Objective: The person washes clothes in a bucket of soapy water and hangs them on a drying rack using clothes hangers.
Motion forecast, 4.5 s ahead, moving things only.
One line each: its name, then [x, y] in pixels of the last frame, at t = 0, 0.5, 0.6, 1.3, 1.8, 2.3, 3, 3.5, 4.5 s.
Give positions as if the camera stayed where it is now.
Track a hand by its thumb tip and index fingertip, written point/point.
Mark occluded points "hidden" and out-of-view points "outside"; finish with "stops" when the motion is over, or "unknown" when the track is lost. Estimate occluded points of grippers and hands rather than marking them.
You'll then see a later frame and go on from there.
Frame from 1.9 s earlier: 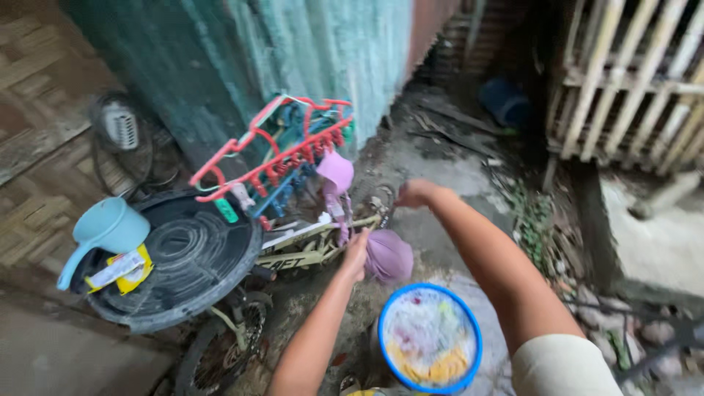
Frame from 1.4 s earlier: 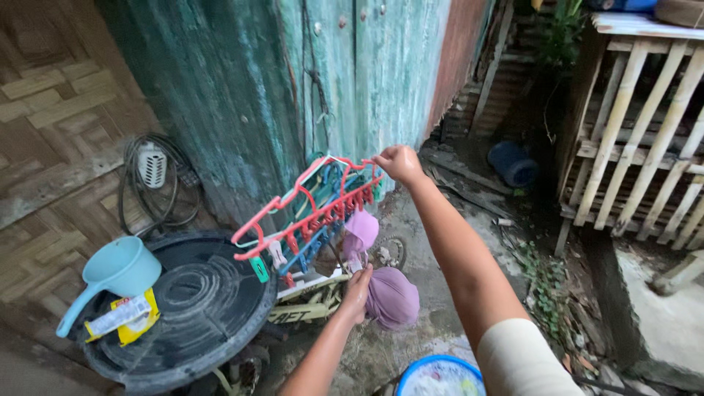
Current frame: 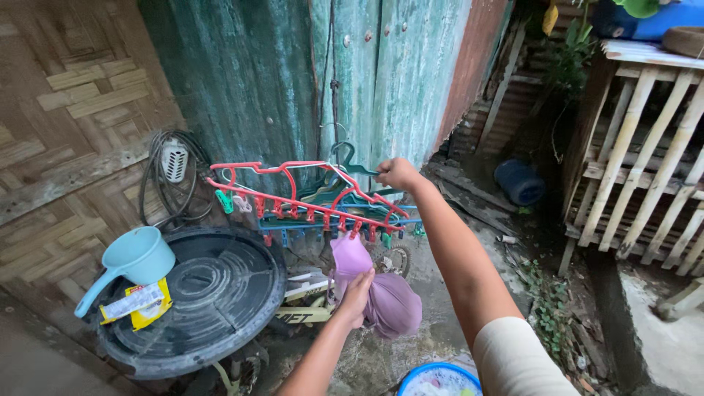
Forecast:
lilac camisole top: [393, 305] [400, 313] [399, 314] [390, 302] [380, 321] [365, 392] outside outside outside
dark green plastic hanger: [343, 181] [382, 186] [387, 184] [427, 271] [429, 282] [413, 303] [386, 353] [358, 357] [391, 339]
left hand: [370, 272]/[379, 274] [376, 280]/[383, 285] [375, 281]/[382, 286] [373, 295]/[368, 281] [386, 365]/[383, 350] [348, 374]/[339, 346] [267, 367]/[292, 366] [236, 390]/[271, 395] [258, 380]/[267, 377]
right hand: [378, 180]/[379, 178] [413, 191]/[415, 185] [421, 190]/[424, 184] [435, 283]/[435, 287] [402, 327]/[416, 321] [384, 356]/[394, 351] [359, 392]/[371, 393] outside/[358, 395] [363, 360]/[380, 354]

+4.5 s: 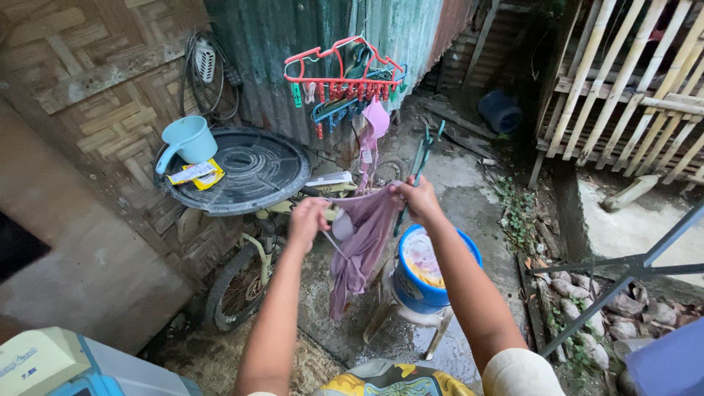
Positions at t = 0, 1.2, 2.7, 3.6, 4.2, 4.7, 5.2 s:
lilac camisole top: [359, 242] [355, 246] [366, 254] [361, 243] [337, 258] [358, 244] [380, 272]
dark green plastic hanger: [419, 171] [387, 179] [386, 174] [388, 210] [373, 218] [375, 177] [379, 212]
left hand: [322, 205]/[327, 205] [361, 230]/[355, 196] [342, 214]/[347, 208] [350, 197]/[356, 191] [325, 193]/[347, 196] [313, 237]/[325, 229] [298, 195]/[311, 202]
right hand: [398, 186]/[410, 182] [381, 205]/[390, 195] [385, 200]/[393, 190] [370, 248]/[378, 231] [365, 236]/[373, 232] [393, 208]/[382, 201] [412, 247]/[414, 238]

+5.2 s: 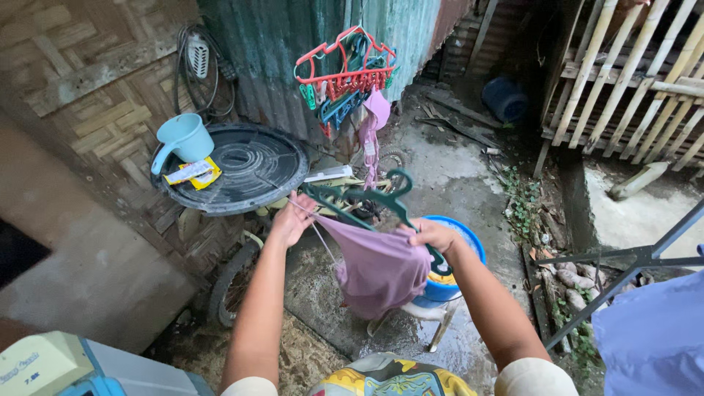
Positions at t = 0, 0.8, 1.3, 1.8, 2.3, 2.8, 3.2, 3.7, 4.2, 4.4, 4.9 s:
lilac camisole top: [380, 270] [379, 268] [364, 257] [375, 253] [358, 252] [339, 258] [322, 265] [324, 261] [339, 248] [344, 256] [340, 272]
dark green plastic hanger: [376, 209] [368, 214] [359, 206] [343, 193] [349, 197] [322, 185] [312, 203] [297, 190] [285, 191] [289, 195] [299, 195]
left hand: [294, 193]/[308, 200] [336, 213]/[328, 210] [324, 210]/[315, 210] [304, 203]/[293, 203] [315, 203]/[305, 201] [327, 190]/[306, 158] [296, 190]/[283, 183] [280, 186]/[264, 176] [269, 188]/[252, 190] [275, 190]/[257, 194] [286, 192]/[270, 196]
right hand: [411, 244]/[413, 235] [402, 241]/[399, 214] [408, 217]/[404, 200] [438, 194]/[428, 193] [392, 217]/[396, 203] [366, 212]/[377, 208] [366, 221]/[360, 228] [346, 270]/[342, 268] [379, 234]/[373, 238] [394, 232]/[384, 237] [366, 266]/[357, 269]

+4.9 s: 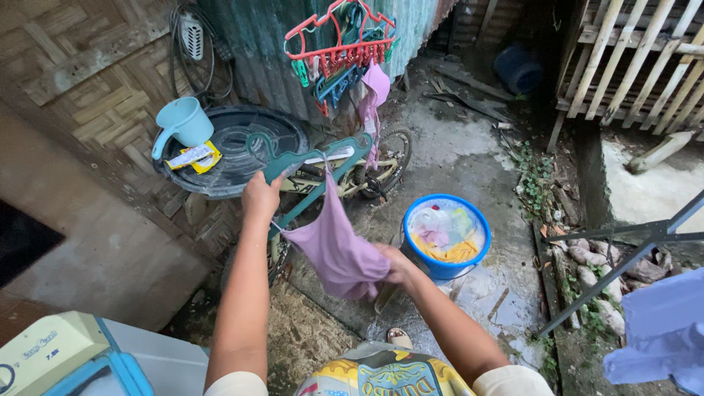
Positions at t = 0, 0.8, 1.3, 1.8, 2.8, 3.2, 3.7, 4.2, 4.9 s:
lilac camisole top: [340, 253] [328, 235] [329, 244] [355, 233] [381, 182] [388, 164] [381, 147] [383, 139] [371, 147]
dark green plastic hanger: [295, 176] [263, 155] [333, 164] [350, 153] [389, 105] [382, 84] [374, 70] [374, 75] [368, 75]
red hanger with clips: [340, 40] [340, 40] [340, 40] [340, 40] [340, 40] [355, 28] [364, 24] [367, 16] [354, 18]
left hand: [281, 174]/[266, 178] [251, 145]/[240, 145] [317, 161]/[304, 152] [337, 147]/[326, 138] [375, 96]/[362, 83] [318, 37]/[303, 14] [316, 45]/[311, 40] [317, 42]/[308, 23] [340, 71]/[340, 50]
right hand: [366, 246]/[357, 250] [388, 273]/[391, 263] [376, 272]/[376, 270] [412, 204]/[414, 204] [401, 111]/[406, 109] [402, 84]/[403, 76] [391, 69]/[393, 63] [395, 75]/[396, 66] [441, 162]/[440, 151]

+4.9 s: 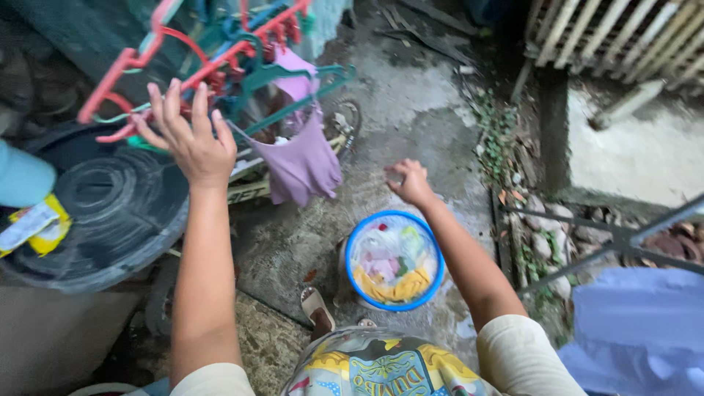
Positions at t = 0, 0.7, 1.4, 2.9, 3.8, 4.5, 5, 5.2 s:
red hanger with clips: [192, 61] [208, 47] stops
dusty pink printed shirt: [382, 267] [385, 264] [397, 247] [396, 259] [423, 247] [414, 242] [393, 252] [390, 258]
left hand: [214, 114]/[202, 86] [356, 234]/[362, 219] [368, 259]/[374, 241] [391, 225]/[390, 220] [375, 219]/[361, 207] [386, 193]/[401, 192] [383, 257]/[381, 235] [385, 261]/[383, 242]
right hand: [388, 184]/[387, 171] [390, 259]/[390, 256] [408, 244]/[409, 243] [410, 243]/[415, 229] [503, 199]/[497, 201] [460, 225]/[450, 214] [393, 252]/[403, 235] [390, 261]/[399, 247]

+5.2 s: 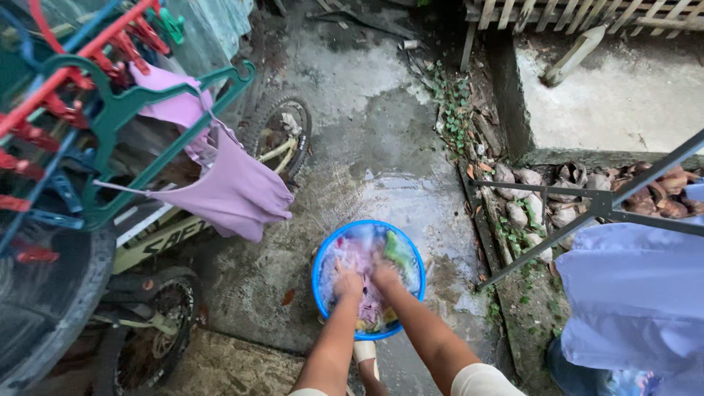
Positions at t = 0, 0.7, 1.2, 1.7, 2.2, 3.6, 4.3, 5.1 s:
dusty pink printed shirt: [363, 275] [362, 289] [372, 270] [390, 258] [379, 249] [361, 266] [399, 262] [369, 273]
left hand: [358, 277]/[353, 256] [347, 273]/[343, 265] [329, 242]/[341, 241] [308, 202]/[310, 178] [324, 213]/[328, 217] [344, 250]/[342, 252] [332, 192]/[365, 182] [363, 276]/[357, 250]
right hand: [364, 276]/[371, 257] [364, 297]/[371, 288] [414, 254]/[418, 254] [483, 204]/[482, 180] [430, 205]/[423, 219] [374, 251]/[376, 253] [455, 206]/[442, 189] [373, 264]/[378, 250]

